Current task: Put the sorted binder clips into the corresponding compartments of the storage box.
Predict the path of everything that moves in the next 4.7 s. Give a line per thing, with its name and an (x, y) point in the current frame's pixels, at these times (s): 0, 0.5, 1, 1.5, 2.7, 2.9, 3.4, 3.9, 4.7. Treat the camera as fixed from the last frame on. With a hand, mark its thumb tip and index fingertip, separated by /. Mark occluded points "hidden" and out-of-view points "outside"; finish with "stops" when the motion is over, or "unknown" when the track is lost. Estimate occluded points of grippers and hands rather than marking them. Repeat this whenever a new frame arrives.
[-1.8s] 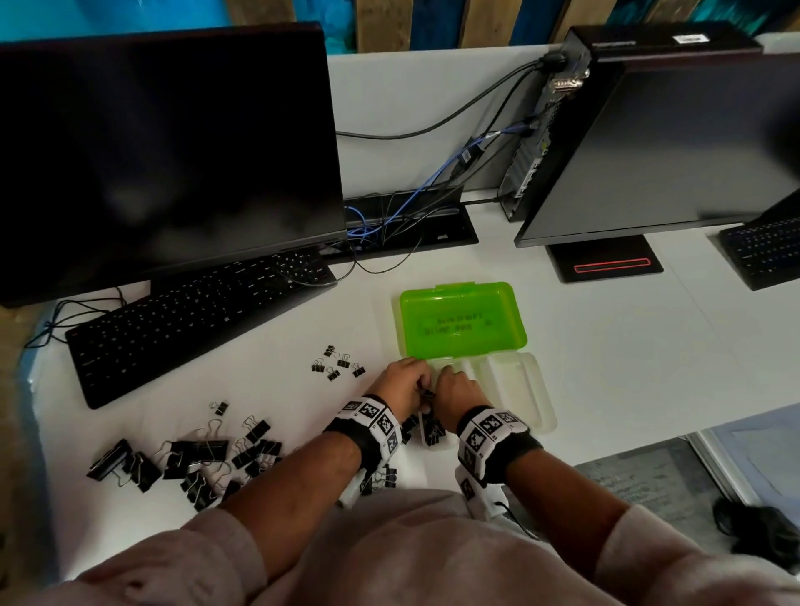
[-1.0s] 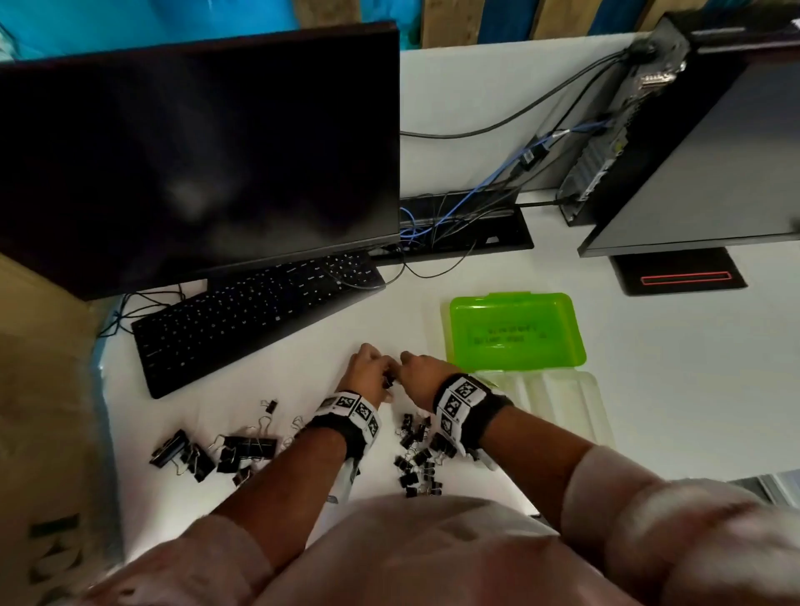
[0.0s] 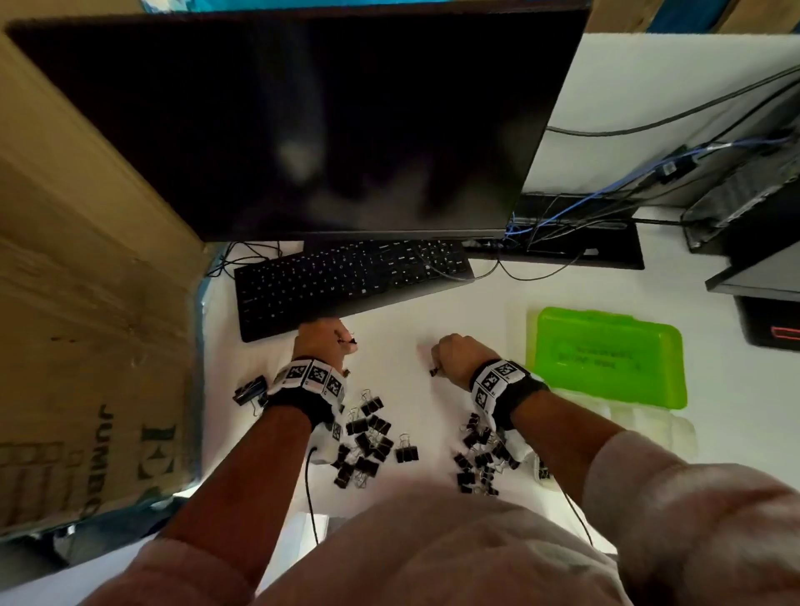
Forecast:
bunch of tiny black binder clips: (349, 341) (366, 364) (459, 361) (572, 427) (545, 414) (552, 428) stops
bunch of small black binder clips: (481, 457) (481, 457) (481, 457) (481, 457) (481, 457) (479, 461) (469, 450) (478, 441) (502, 442)
left hand: (359, 353)/(353, 346) (361, 367)/(365, 363) (458, 362)/(455, 361) (570, 433)/(568, 428) (515, 411)/(541, 394) (478, 457)/(496, 393) (478, 486)/(480, 428) (473, 463)/(476, 423) (508, 476)/(510, 425)
right hand: (444, 366)/(441, 362) (422, 369)/(406, 359) (496, 352)/(490, 350) (600, 426)/(594, 423) (554, 465)/(537, 449) (510, 497)/(496, 430) (485, 476)/(472, 432) (591, 440)/(581, 421) (561, 460)/(572, 456)

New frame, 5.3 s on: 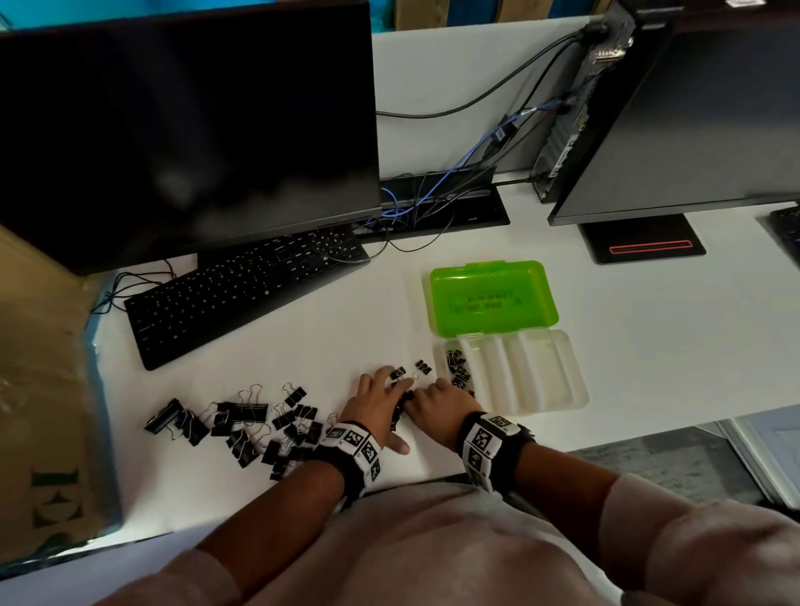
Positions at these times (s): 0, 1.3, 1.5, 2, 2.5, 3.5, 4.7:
bunch of small black binder clips: (402, 402) (502, 351) (500, 348) (500, 351) (490, 365) stops
left hand: (406, 452)/(409, 381) (504, 366)/(506, 348) (503, 358)/(503, 344) (489, 361)/(489, 317) (426, 361)/(414, 309) (467, 321)/(467, 310) (455, 331)/(475, 316)
right hand: (437, 428)/(436, 418) (515, 379)/(510, 349) (499, 383)/(502, 341) (490, 361)/(499, 331) (487, 369)/(482, 347) (500, 373)/(492, 347) (494, 375)/(499, 327)

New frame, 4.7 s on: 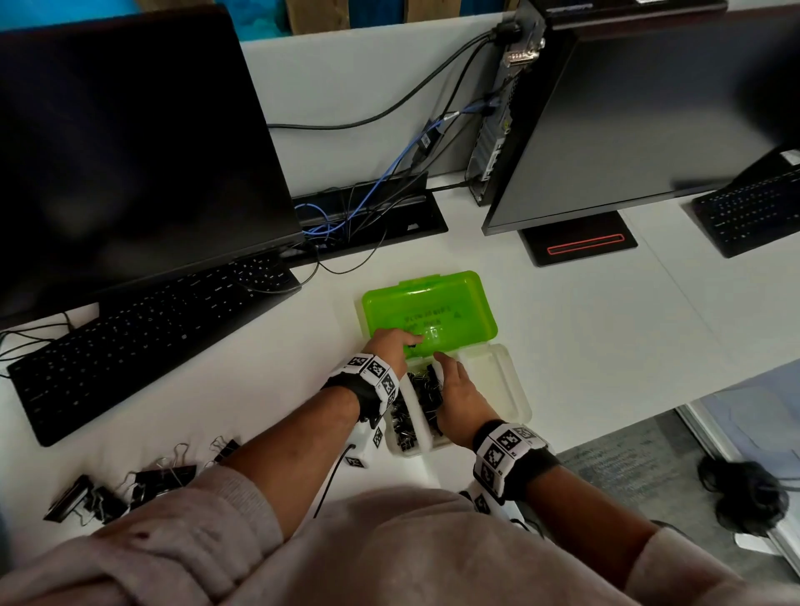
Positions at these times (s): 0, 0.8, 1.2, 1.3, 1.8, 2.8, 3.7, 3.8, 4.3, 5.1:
bunch of small black binder clips: (426, 397) (426, 397) (426, 397) (426, 397) (426, 397) (430, 429) (420, 426) stops
bunch of medium black binder clips: (226, 450) (226, 450) (226, 450) (226, 450) (226, 450) (226, 450) (231, 494) (232, 494) (262, 468) (309, 411)
left hand: (397, 357)/(417, 336) (418, 356)/(417, 348) (416, 356)/(430, 335) (413, 360)/(437, 337) (421, 355)/(420, 347) (430, 445)/(439, 421) (239, 550)/(190, 509) (245, 550)/(186, 504) (279, 509)/(240, 450) (313, 434)/(312, 424)
right hand: (438, 404)/(441, 351) (448, 414)/(451, 369) (439, 415)/(451, 369) (431, 415)/(448, 372) (433, 410)/(442, 381) (455, 421)/(447, 381) (282, 479)/(263, 480) (282, 472)/(248, 468) (293, 470)/(259, 458) (390, 409)/(391, 404)

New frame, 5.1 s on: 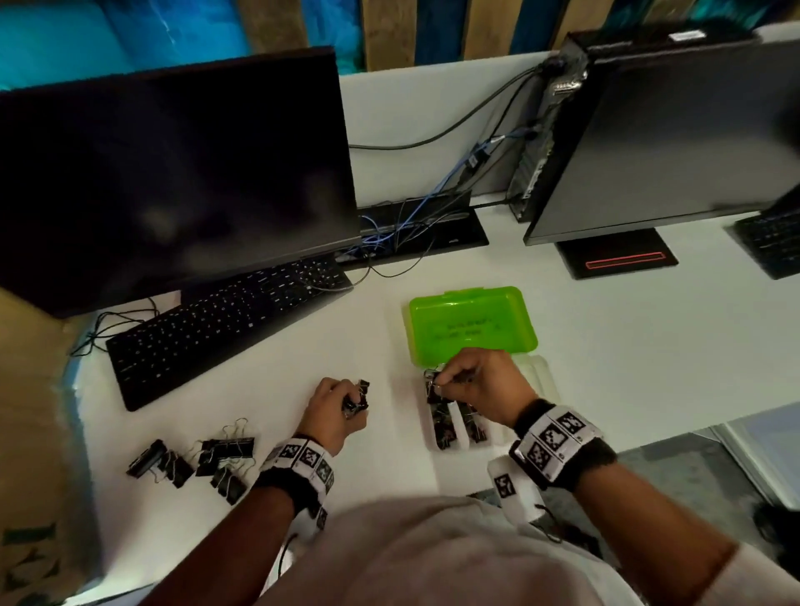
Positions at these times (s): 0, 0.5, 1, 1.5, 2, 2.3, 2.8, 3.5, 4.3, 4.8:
bunch of medium black binder clips: (356, 399) (481, 371) (507, 384) (507, 397) (506, 410) (507, 417) (504, 402) (504, 399) (493, 398) (493, 398)
left hand: (361, 418)/(362, 406) (487, 386)/(484, 369) (507, 402)/(515, 361) (505, 381)/(509, 378) (498, 384)/(510, 380) (501, 388)/(510, 380) (504, 373)/(510, 365) (504, 383)/(498, 372) (372, 370)/(370, 343) (365, 396)/(367, 378)
right hand: (438, 392)/(439, 386) (507, 412)/(509, 407) (519, 410)/(522, 391) (502, 410)/(512, 394) (510, 413)/(521, 389) (505, 413)/(527, 372) (498, 407)/(524, 367) (501, 402)/(506, 397) (496, 410)/(515, 368) (487, 395)/(515, 359)

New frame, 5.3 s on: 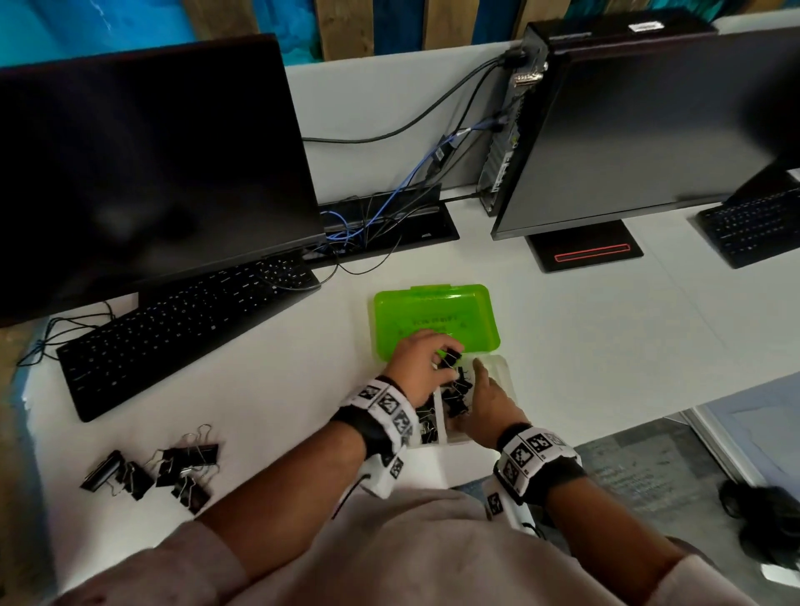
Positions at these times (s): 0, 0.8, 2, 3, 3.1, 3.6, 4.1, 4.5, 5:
bunch of large black binder clips: (118, 475) (118, 475) (118, 475) (211, 440) (225, 433) (264, 409) (424, 332) (477, 339) (466, 355)
bunch of large black binder clips: (188, 471) (188, 471) (188, 471) (255, 443) (265, 438) (314, 413) (495, 350) (495, 366) (506, 374)
left hand: (455, 374)/(460, 349) (445, 383)/(451, 380) (253, 400)/(266, 373) (231, 450)/(220, 416) (240, 446)/(236, 421) (254, 414)/(259, 421) (415, 332)/(419, 339) (482, 343)/(482, 349) (467, 349)/(464, 353)
right hand: (451, 418)/(479, 357) (466, 411)/(460, 418) (350, 397)/(336, 373) (250, 428)/(241, 437) (262, 420)/(250, 431) (320, 397)/(306, 392) (510, 337)/(506, 328) (501, 365)/(500, 359) (506, 344)/(498, 334)

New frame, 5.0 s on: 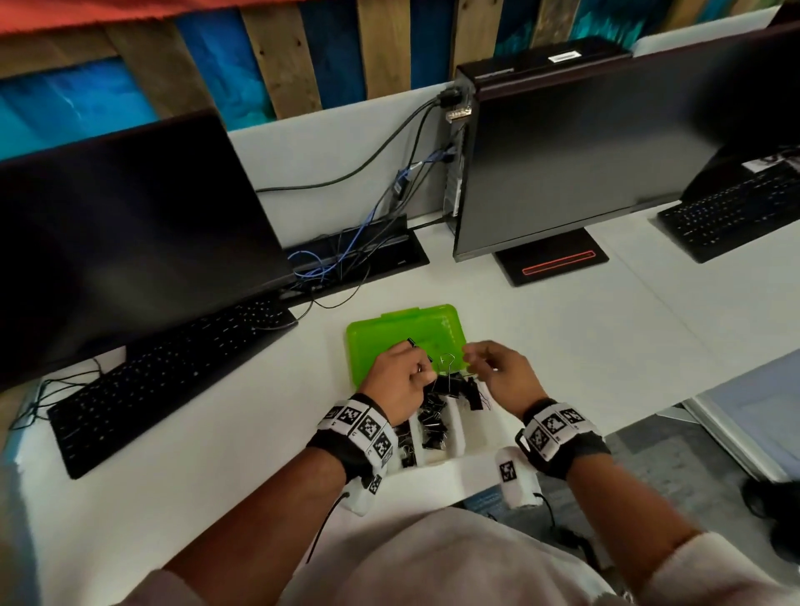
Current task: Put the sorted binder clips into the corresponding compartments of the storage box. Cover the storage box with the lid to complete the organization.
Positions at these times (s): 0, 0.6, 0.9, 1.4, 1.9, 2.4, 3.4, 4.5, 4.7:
bunch of large black binder clips: (431, 376) (479, 429) (485, 424) (478, 420) (480, 412) (470, 408) (464, 390) (453, 394) (450, 393)
bunch of large black binder clips: (470, 391) (506, 426) (509, 432) (479, 434) (467, 428) stops
left hand: (429, 370)/(427, 375) (492, 407)/(490, 409) (488, 415)/(496, 401) (469, 405)/(484, 393) (466, 397)/(483, 387) (449, 398)/(473, 391) (457, 416)/(456, 365) (445, 397)/(454, 376) (401, 357)/(410, 336)
right hand: (469, 361)/(461, 353) (502, 411)/(503, 409) (503, 413)/(505, 416) (491, 427)/(489, 411) (477, 430)/(480, 391) (477, 423)/(471, 393) (477, 386)/(474, 379) (456, 363)/(472, 373) (447, 364)/(472, 375)

